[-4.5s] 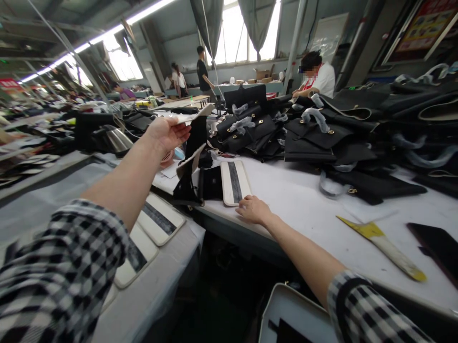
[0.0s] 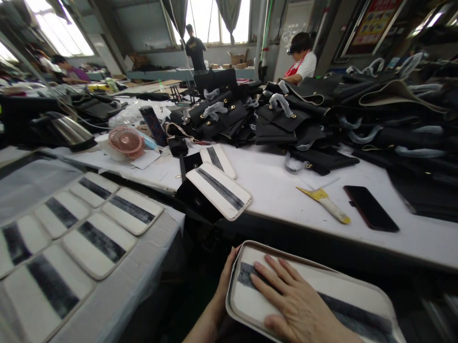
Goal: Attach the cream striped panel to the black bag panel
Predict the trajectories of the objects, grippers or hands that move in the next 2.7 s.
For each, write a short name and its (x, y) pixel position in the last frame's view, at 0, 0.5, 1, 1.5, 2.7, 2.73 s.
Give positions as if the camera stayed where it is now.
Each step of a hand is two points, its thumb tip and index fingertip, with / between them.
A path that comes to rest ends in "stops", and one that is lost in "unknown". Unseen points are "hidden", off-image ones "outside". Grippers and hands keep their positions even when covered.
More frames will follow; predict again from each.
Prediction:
black bag body with cream-edged open base: (301, 319) (306, 326) (314, 321) (319, 324) (322, 300) (321, 300)
cream striped panel with black lining: (311, 300) (313, 306) (323, 305) (324, 309) (320, 306) (320, 305)
left hand: (237, 246)/(251, 244) (235, 253)/(249, 246) (235, 256)/(247, 255) (238, 264)/(243, 251) (250, 265)/(253, 251) (249, 265)/(253, 251)
right hand: (269, 326)/(254, 280) (265, 317)/(253, 276) (263, 297)/(254, 269) (265, 301)/(254, 273) stops

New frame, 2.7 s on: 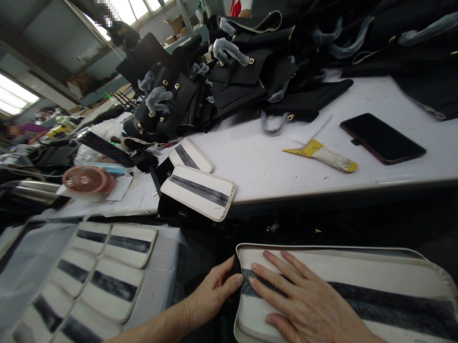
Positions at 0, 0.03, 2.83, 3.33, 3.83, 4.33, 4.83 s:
black bag body with cream-edged open base: (336, 305) (336, 304) (329, 285) (337, 291) (333, 292) (327, 292) (321, 283)
cream striped panel with black lining: (340, 299) (340, 299) (327, 283) (337, 291) (331, 291) (325, 291) (321, 285)
left hand: (243, 276)/(248, 250) (242, 276)/(248, 250) outside/(436, 309) outside outside outside/(457, 307) outside

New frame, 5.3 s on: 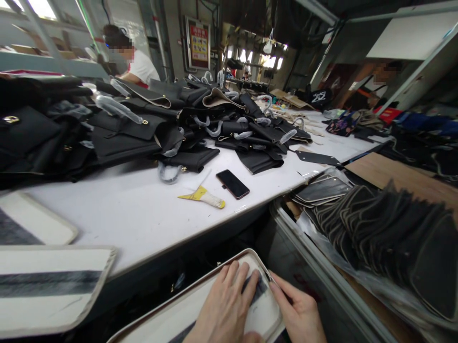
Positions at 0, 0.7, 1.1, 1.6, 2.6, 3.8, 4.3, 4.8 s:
black bag body with cream-edged open base: (204, 310) (193, 340) (195, 330) (197, 326) (199, 321) (207, 319) (203, 317) outside
cream striped panel with black lining: (204, 313) (192, 340) (198, 334) (199, 330) (201, 325) (207, 322) (203, 319) (200, 339)
left hand: (270, 340)/(260, 271) outside/(264, 281) outside/(263, 284) outside/(259, 277) outside/(259, 278) outside/(267, 282) (271, 342)/(265, 276) outside/(262, 282)
right hand: (272, 284)/(266, 272) (272, 290)/(266, 275) (270, 294)/(267, 279) (272, 291)/(267, 277) (274, 289)/(262, 277) (256, 264)/(252, 284) unknown

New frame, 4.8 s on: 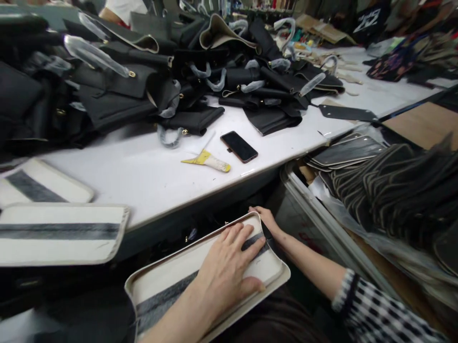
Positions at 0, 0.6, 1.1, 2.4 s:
left hand: (265, 289)/(265, 239) (266, 299)/(259, 246) (210, 278)/(210, 262) (208, 318)/(210, 271)
right hand: (251, 203)/(251, 207) (246, 243)/(238, 248) (240, 237)/(242, 247) (241, 290)/(223, 268)

